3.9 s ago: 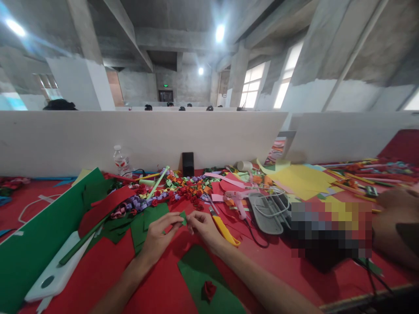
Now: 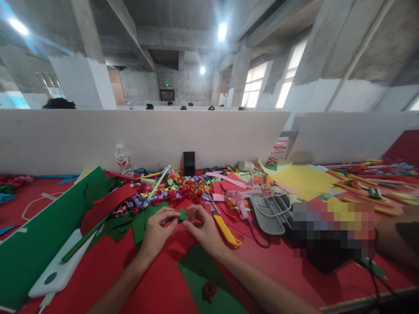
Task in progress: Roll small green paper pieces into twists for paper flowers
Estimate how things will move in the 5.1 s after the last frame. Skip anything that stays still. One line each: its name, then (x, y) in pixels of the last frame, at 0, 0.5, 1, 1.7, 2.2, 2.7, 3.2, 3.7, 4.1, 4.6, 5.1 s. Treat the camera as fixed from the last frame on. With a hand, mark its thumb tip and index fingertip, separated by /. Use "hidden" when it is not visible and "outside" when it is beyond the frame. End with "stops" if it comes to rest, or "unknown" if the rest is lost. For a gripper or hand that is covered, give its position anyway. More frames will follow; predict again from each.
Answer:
right hand: (185, 221)/(187, 211) (189, 218)/(187, 218) (189, 216)/(187, 212) (188, 214)/(188, 221) (189, 214)/(187, 219) (188, 215)/(185, 218) (187, 218)/(185, 222) (187, 219)/(185, 221) (188, 219)/(186, 225) stops

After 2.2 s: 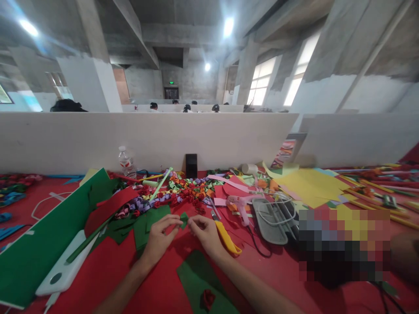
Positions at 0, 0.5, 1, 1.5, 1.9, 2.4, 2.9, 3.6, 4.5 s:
small green paper piece: (184, 220) (183, 220) (182, 223) (182, 222) (183, 223) (184, 221) (182, 224) (182, 227) (181, 232)
left hand: (178, 225)/(182, 225) (177, 226)/(182, 225) (178, 229)/(179, 227) (179, 227)/(178, 226) (180, 228)/(180, 225) (182, 227)/(180, 216) (180, 226)/(182, 220) (179, 225)/(181, 220) (180, 229)/(183, 224)
right hand: (188, 221)/(187, 225) (187, 222)/(185, 224) (187, 225)/(185, 228) (186, 226)/(185, 228) (187, 226)/(186, 231) (188, 226)/(187, 230) (186, 229)/(188, 233) (186, 230)/(185, 230) (186, 236)/(184, 236)

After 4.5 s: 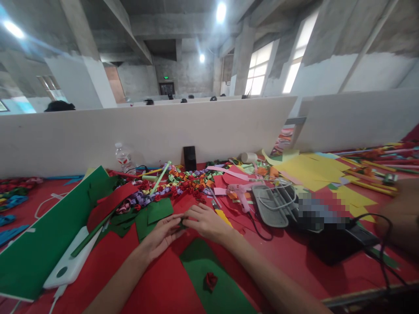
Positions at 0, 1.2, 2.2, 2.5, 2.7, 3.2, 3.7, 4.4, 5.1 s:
small green paper piece: (182, 222) (184, 215) (180, 214) (181, 217) (181, 218) (185, 215) (182, 211) stops
left hand: (181, 219)/(183, 214) (184, 219)/(186, 210) (177, 211)/(180, 207) (180, 215)/(182, 213) (180, 213)/(181, 214) (186, 222)/(185, 211) (180, 213)/(180, 210) (179, 214)/(181, 211) (181, 217)/(179, 210)
right hand: (187, 225)/(184, 225) (189, 219)/(186, 222) (190, 210)/(185, 207) (186, 216)/(181, 208) (187, 217)/(182, 214) (189, 209)/(189, 216) (187, 211)/(188, 218) (183, 217)/(186, 217) (183, 216)/(185, 222)

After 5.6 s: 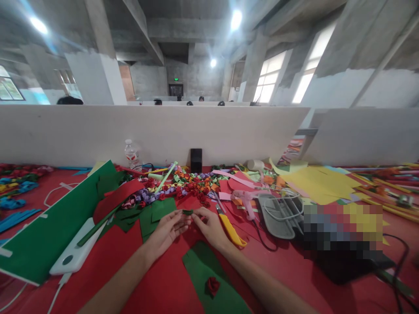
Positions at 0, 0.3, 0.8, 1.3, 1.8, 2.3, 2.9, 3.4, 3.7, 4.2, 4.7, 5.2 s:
right hand: (193, 215)/(192, 220) (192, 218)/(188, 220) (193, 216)/(189, 215) (195, 213)/(192, 213) (195, 213)/(193, 215) (194, 213)/(192, 216) (194, 212)/(193, 210) (194, 213)/(191, 217) (191, 215)/(189, 216) (192, 218)/(189, 219) (193, 219)/(190, 221) (193, 220)/(192, 223)

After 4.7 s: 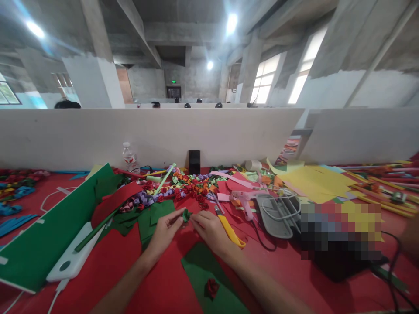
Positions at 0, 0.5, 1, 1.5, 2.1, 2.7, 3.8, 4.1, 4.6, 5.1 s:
small green paper piece: (186, 215) (186, 217) (187, 218) (186, 223) (184, 218) (183, 216) (186, 215) (186, 216) (186, 216) (186, 222)
left hand: (184, 217)/(186, 208) (186, 218)/(188, 211) (188, 221)/(190, 211) (186, 220)/(191, 216) (183, 216)/(185, 210) (184, 218)/(184, 210) (186, 219)/(189, 209) (185, 217)/(189, 209) (185, 216)/(189, 210) (183, 222)/(187, 215)

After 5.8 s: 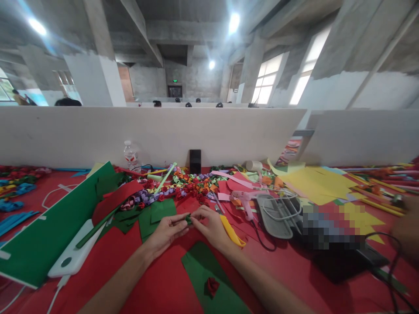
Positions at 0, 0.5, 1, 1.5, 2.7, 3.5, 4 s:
small green paper piece: (189, 221) (188, 223) (186, 227) (184, 215) (187, 218) (187, 224) (186, 229)
left hand: (187, 223)/(189, 214) (185, 217)/(192, 217) (183, 217)/(191, 220) (183, 215)/(186, 209) (190, 221)/(192, 211) (187, 221)/(193, 217) (188, 224)/(193, 226)
right hand: (192, 217)/(191, 221) (191, 222)/(192, 222) (191, 227)/(191, 229) (191, 217)/(189, 215) (190, 220)/(190, 222) (191, 224)/(190, 224) (189, 230)/(193, 232)

